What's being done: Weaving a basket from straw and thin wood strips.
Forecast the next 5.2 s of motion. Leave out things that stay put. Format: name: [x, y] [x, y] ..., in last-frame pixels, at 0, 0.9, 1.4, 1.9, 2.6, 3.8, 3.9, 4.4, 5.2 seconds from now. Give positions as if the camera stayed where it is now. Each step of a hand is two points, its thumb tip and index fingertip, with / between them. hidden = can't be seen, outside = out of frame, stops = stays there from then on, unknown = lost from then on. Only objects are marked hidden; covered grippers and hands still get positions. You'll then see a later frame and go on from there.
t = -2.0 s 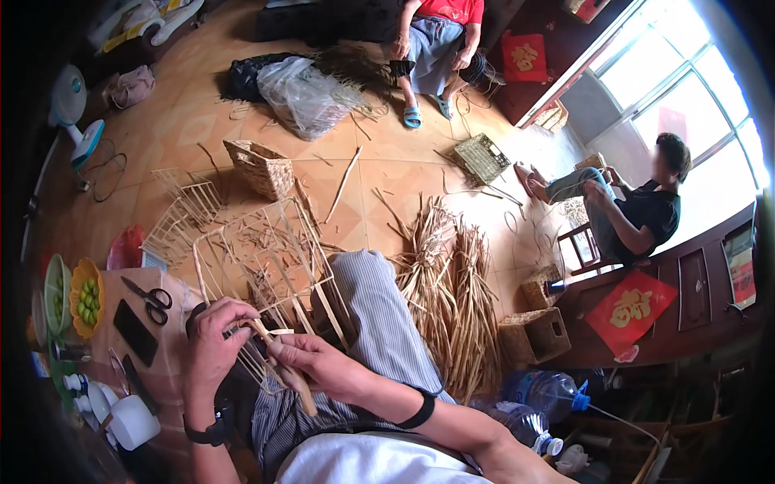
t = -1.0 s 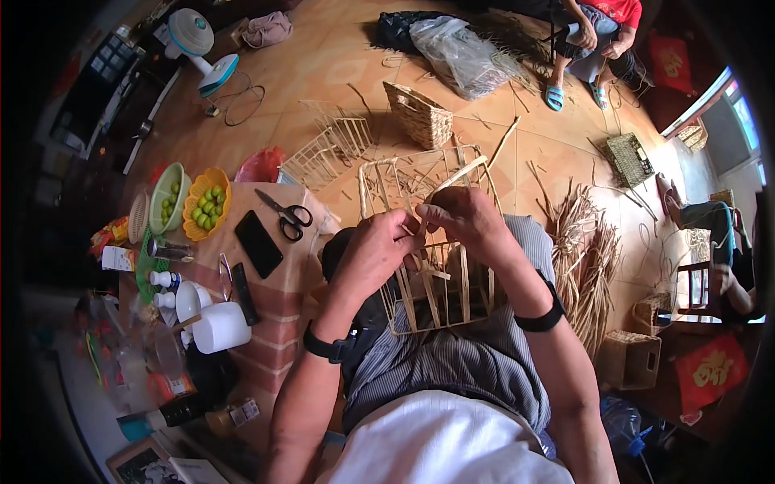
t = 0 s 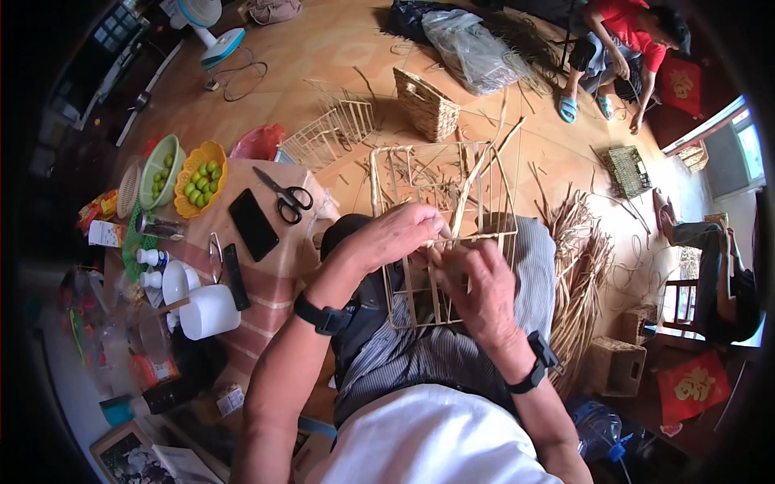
long flat straw strand: [465, 194] [423, 279] [459, 285] [450, 228] [437, 257] [507, 262] [487, 266] [438, 276] [424, 268]
left hand: [443, 223]/[442, 241] [417, 252]/[415, 241] [420, 267]/[420, 254] [416, 262]/[420, 244] [430, 256]/[430, 249] [428, 260]/[426, 242] [432, 266]/[430, 245] [428, 257]/[430, 250] [420, 256]/[422, 246]
right hand: [441, 275]/[452, 256] [426, 295]/[433, 297] [490, 288]/[471, 318] [455, 161]/[426, 180] [432, 283]/[445, 270] [509, 224]/[486, 237] [481, 177]/[453, 192] [444, 258]/[449, 243] [422, 286]/[436, 278]

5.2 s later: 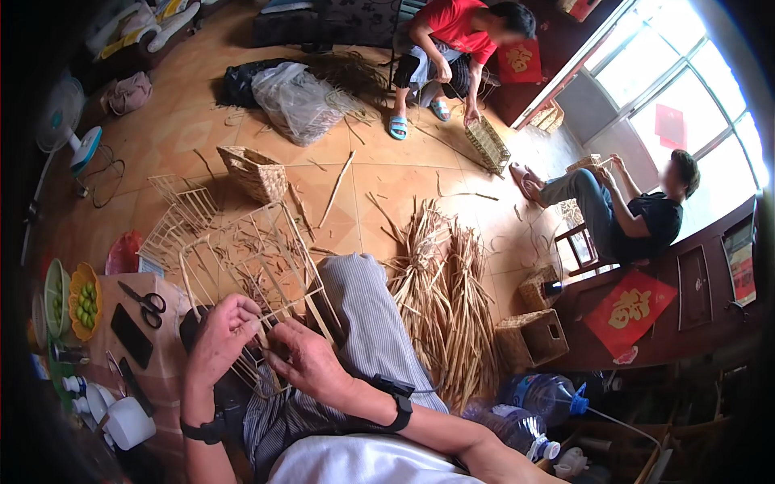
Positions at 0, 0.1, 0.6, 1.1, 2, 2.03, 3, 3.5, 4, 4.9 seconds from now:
long flat straw strand: [263, 336] [263, 336] [291, 330] [258, 269] [266, 331] [266, 331] [290, 338] [290, 303] [305, 220] [278, 302]
left hand: [256, 327]/[256, 316] [255, 324]/[254, 312] [255, 320]/[251, 310] [263, 322]/[255, 308] [263, 318]/[262, 311] [262, 319]/[262, 311] [262, 320]/[256, 304] [271, 322]/[267, 318] [277, 330]/[271, 325] [264, 303]/[279, 298]
right hand: [267, 353]/[276, 342] [266, 355]/[275, 345] [306, 325]/[304, 345] [264, 201]/[252, 230] [263, 347]/[279, 327] [263, 347]/[279, 327] [305, 346]/[301, 362] [357, 318]/[329, 342] [267, 304]/[280, 297] [281, 282]/[290, 270]

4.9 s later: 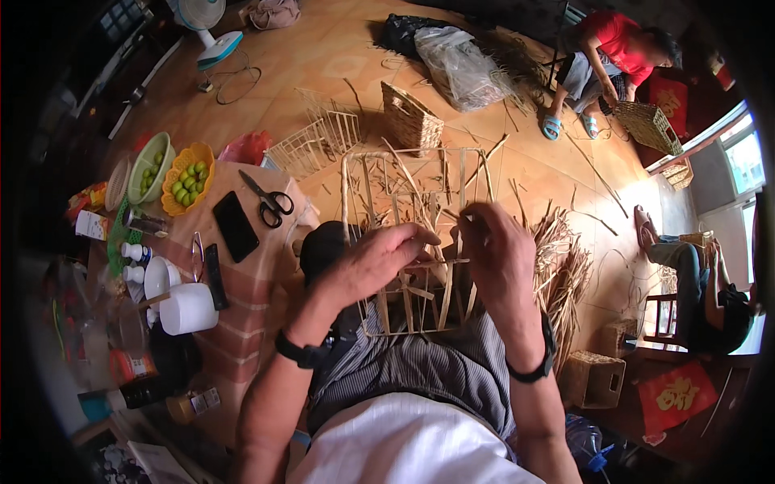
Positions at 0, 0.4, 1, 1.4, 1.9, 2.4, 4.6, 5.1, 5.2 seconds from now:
long flat straw strand: [438, 248] [452, 273] [439, 302] [480, 220] [436, 259] [430, 280] [450, 288] [498, 288] [502, 281]
left hand: [425, 243]/[434, 244] [446, 269]/[448, 257] [427, 267]/[422, 253] [426, 267]/[415, 249] [423, 275]/[423, 265] [432, 276]/[437, 263] [431, 276]/[432, 267] [445, 280]/[438, 274] [443, 276]/[435, 273]
right hand: [453, 230]/[466, 221] [434, 294]/[451, 286] [446, 310]/[438, 333] [505, 206]/[481, 219] [436, 219]/[428, 218] [419, 303]/[439, 282] [469, 290]/[457, 308] [517, 280]/[493, 296] [518, 272]/[490, 279]

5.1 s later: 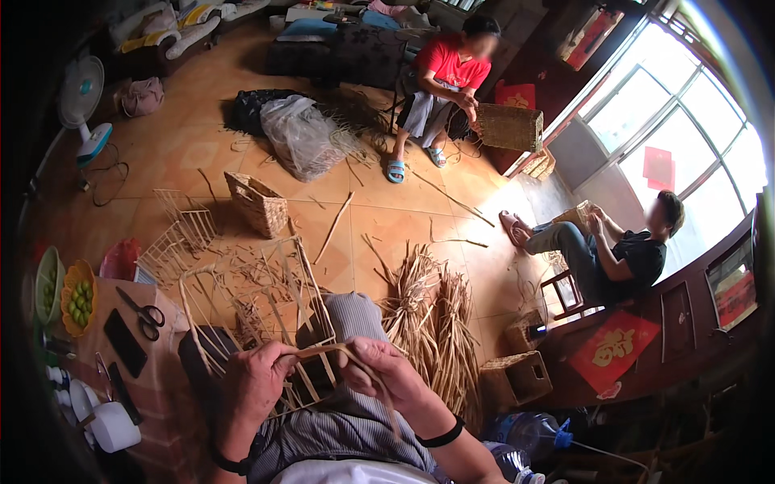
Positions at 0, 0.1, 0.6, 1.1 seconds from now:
long flat straw strand: [345, 352] [346, 344] [284, 268] [264, 282]
right hand: [356, 340]/[340, 361] [353, 334]/[329, 348] [284, 326]/[301, 319] [286, 312]/[291, 306]

